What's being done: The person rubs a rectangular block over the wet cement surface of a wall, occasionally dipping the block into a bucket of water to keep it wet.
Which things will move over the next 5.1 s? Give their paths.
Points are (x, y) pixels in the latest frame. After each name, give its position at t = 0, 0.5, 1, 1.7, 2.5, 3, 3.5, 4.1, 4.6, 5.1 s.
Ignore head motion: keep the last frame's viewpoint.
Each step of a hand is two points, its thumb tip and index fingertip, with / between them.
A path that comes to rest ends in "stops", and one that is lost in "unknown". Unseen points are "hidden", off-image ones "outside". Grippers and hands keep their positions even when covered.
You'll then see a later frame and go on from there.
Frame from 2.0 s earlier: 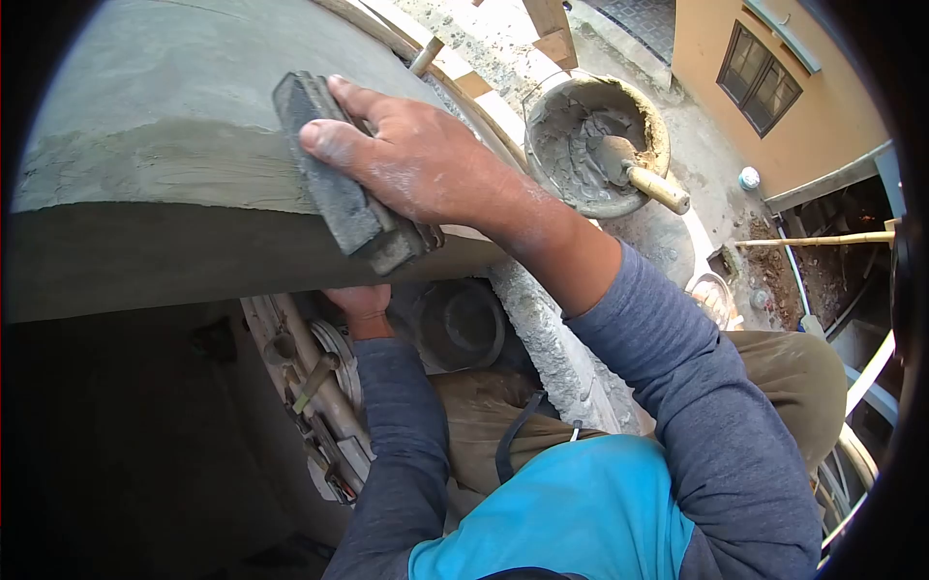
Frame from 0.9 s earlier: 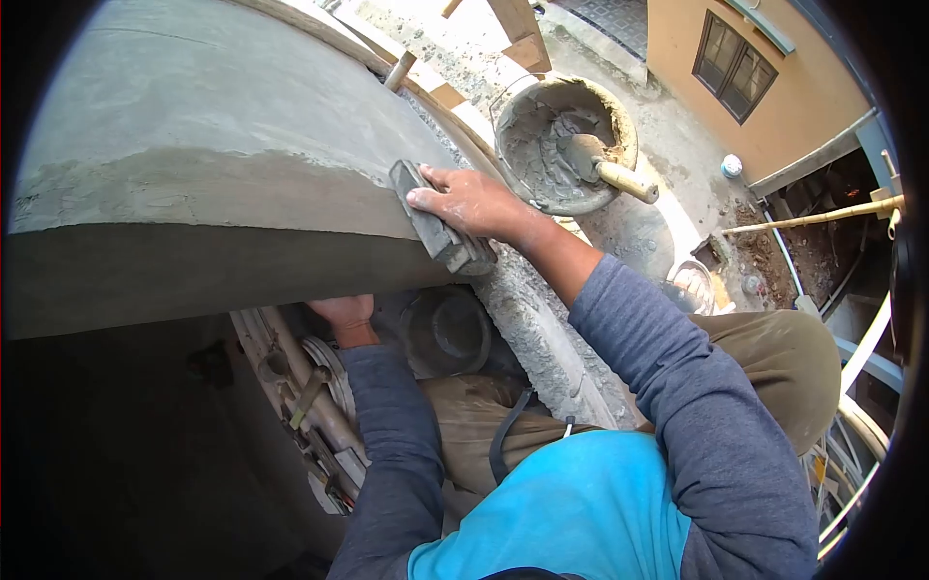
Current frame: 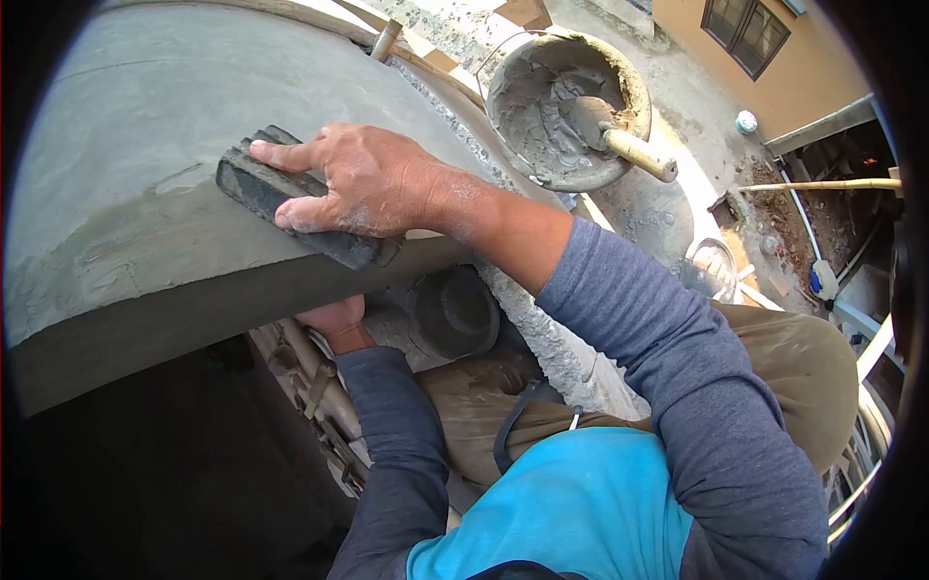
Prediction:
dark rectangular rubbing block: (302, 199) (333, 211) (338, 208) (497, 228) (453, 221) (491, 226) (372, 206) (455, 219) (455, 215) (295, 228)
left hand: (272, 274)/(289, 227) (271, 280)/(290, 232) (271, 277)/(290, 229) (271, 281)/(289, 233) (289, 278)/(308, 237) (287, 274)/(306, 232) (287, 272)/(301, 232) (285, 277)/(307, 237) (285, 280)/(306, 236) (284, 273)/(300, 220)
right hand: (292, 219)/(274, 145) (345, 243)/(300, 169) (334, 229)/(307, 158) (470, 218)/(474, 181) (444, 226)/(434, 178) (465, 216)/(465, 179) (352, 214)/(354, 154) (432, 207)/(440, 169) (430, 206)/(439, 164) (264, 229)/(286, 150)

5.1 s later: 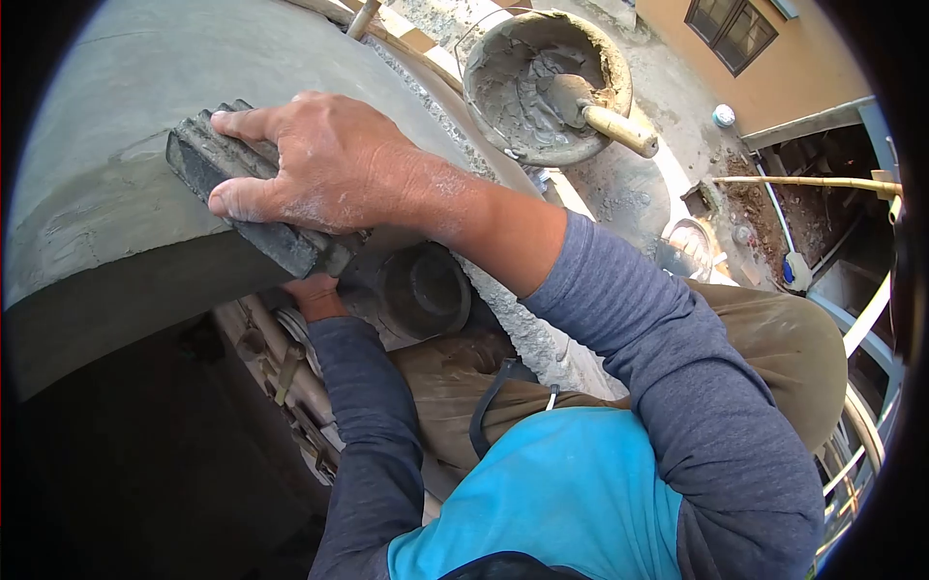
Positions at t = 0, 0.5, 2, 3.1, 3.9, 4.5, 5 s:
dark rectangular rubbing block: (261, 191) (487, 206) (369, 224) (306, 225) (402, 311) (426, 283) (392, 305)
left hand: (250, 248)/(267, 192) (252, 255)/(274, 209) (213, 318)/(229, 272) unknown
right hand: (227, 190)/(255, 111) (467, 187)/(478, 168) (366, 261)/(386, 193) (318, 256)/(298, 199) (423, 327)/(397, 287) (437, 289)/(422, 272) (413, 330)/(394, 272)

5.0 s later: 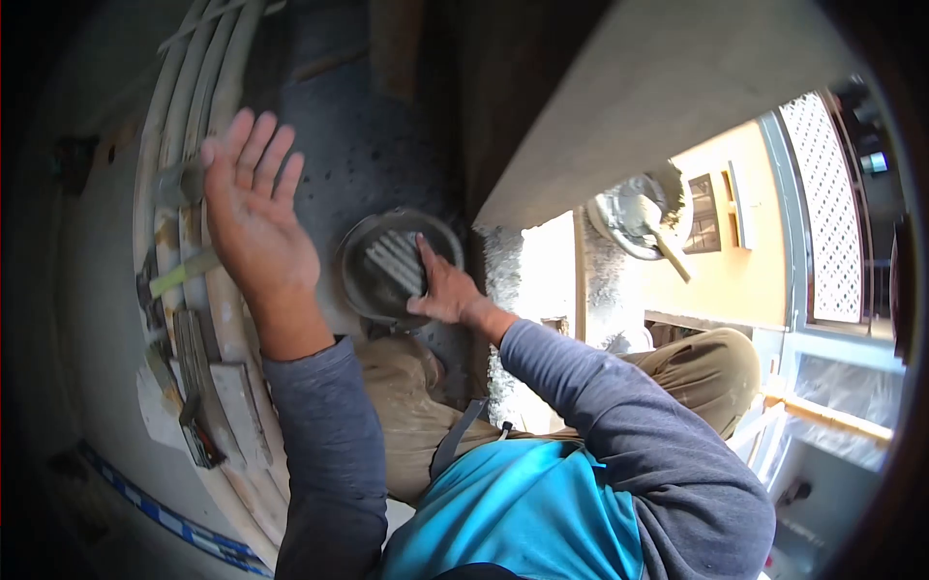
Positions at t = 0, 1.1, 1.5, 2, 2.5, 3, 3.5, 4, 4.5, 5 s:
dark rectangular rubbing block: (401, 262) hidden (800, 101) hidden (716, 145) hidden (670, 162) (598, 225) (555, 227) (664, 169)
left hand: (200, 141)/(249, 113) (479, 126)/(489, 92) (482, 126)/(487, 84) (475, 114)/(477, 78) (433, 112)/(442, 73) (456, 108)/(458, 69) (421, 106)/(434, 67) (441, 90)/(444, 63) (449, 99)/(447, 57) (444, 88)/(446, 57)

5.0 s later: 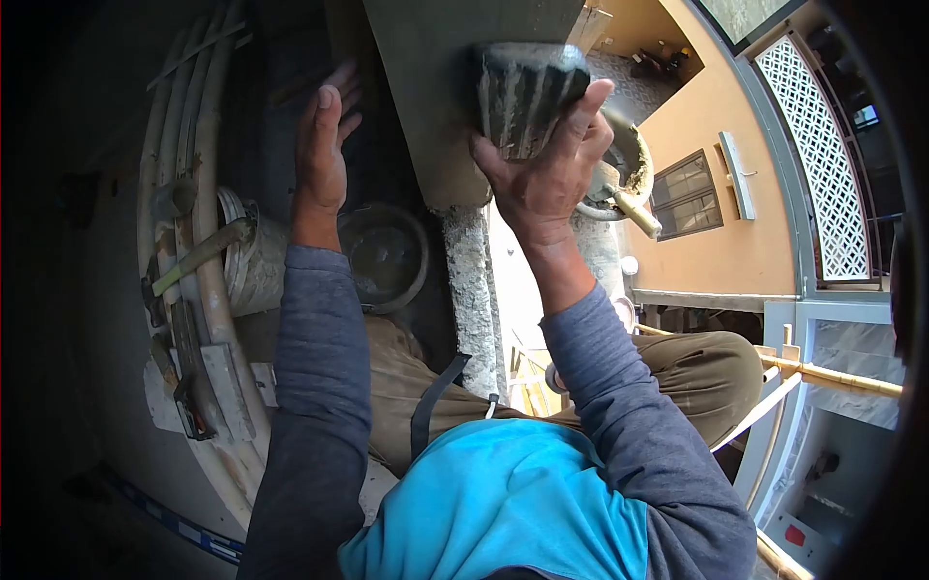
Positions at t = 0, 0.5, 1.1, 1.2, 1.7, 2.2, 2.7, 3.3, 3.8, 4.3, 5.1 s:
dark rectangular rubbing block: (528, 99) outside (630, 101) (678, 31) hidden (536, 125) (628, 52) (544, 134) (504, 181) (544, 131) (511, 147)
left hand: (321, 86)/(346, 62) (302, 91)/(332, 64) (363, 103)/(383, 88) (364, 107)/(391, 91) (346, 114)/(392, 95) (327, 112)/(379, 93) (351, 101)/(385, 88) (346, 99)/(381, 88) (354, 95)/(383, 81) (342, 101)/(381, 86) (346, 102)/(376, 87)

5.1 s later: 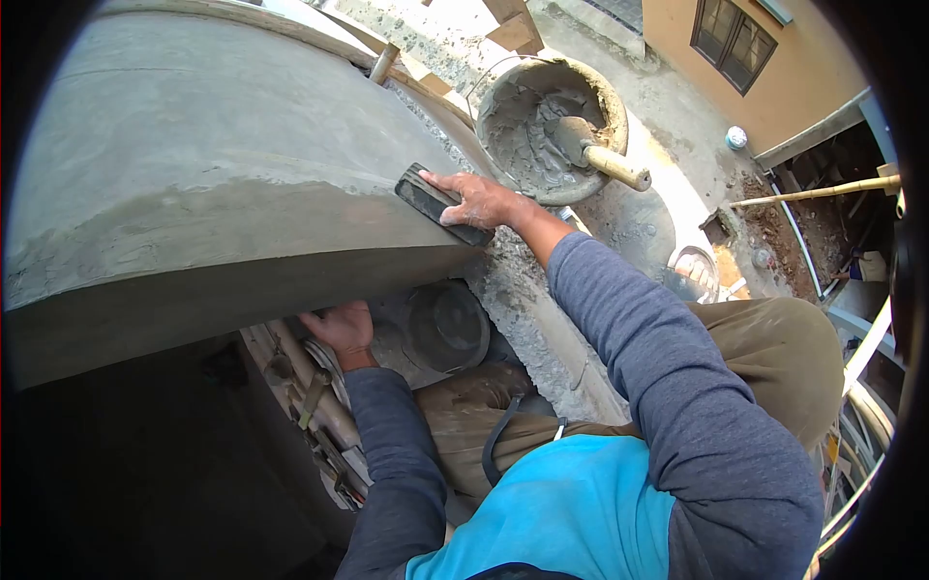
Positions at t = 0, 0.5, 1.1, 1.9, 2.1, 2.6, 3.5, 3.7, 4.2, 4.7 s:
dark rectangular rubbing block: (443, 204) (426, 197) (383, 196) (442, 222) (486, 235) (498, 245) (462, 212) (520, 140) (525, 146) (494, 222)
right hand: (440, 213)/(416, 166) (427, 209)/(399, 165) (395, 212)/(373, 158) (440, 228)/(430, 184) (473, 230)/(477, 196) (487, 241)/(489, 207) (450, 192)/(442, 186) (504, 105)/(507, 121) (515, 116)/(517, 130) (492, 199)/(489, 194)

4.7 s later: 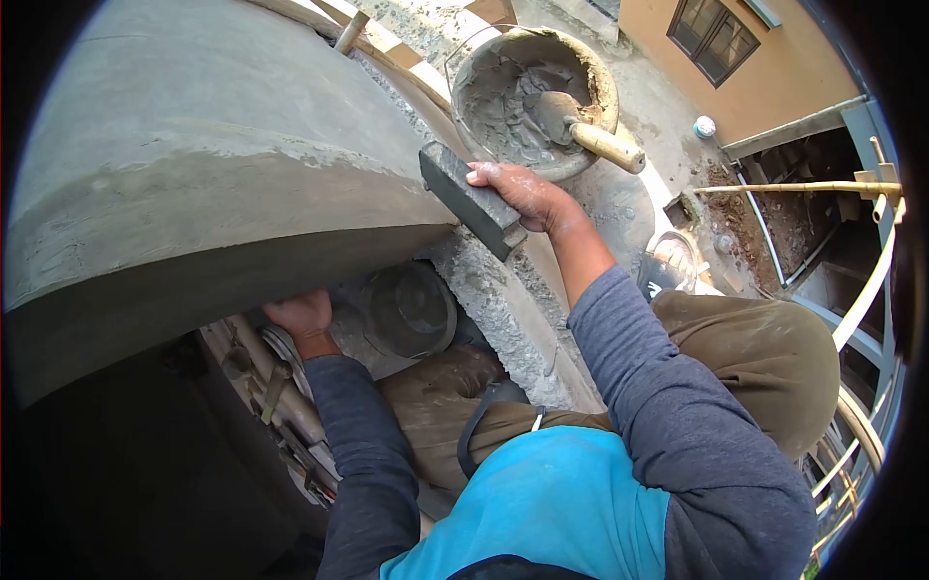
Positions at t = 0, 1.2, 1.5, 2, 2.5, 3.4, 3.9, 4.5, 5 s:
dark rectangular rubbing block: (470, 200) (411, 203) (431, 218) (402, 194) (420, 203) (426, 144) (511, 122) (479, 156) (468, 228)
right hand: (470, 174)/(463, 170) (413, 186)/(413, 162) (428, 210)/(431, 193) (409, 182)/(396, 162) (422, 188)/(417, 162) (444, 108)/(419, 105) (499, 86)/(500, 102) (498, 120)/(464, 121) (473, 220)/(458, 193)

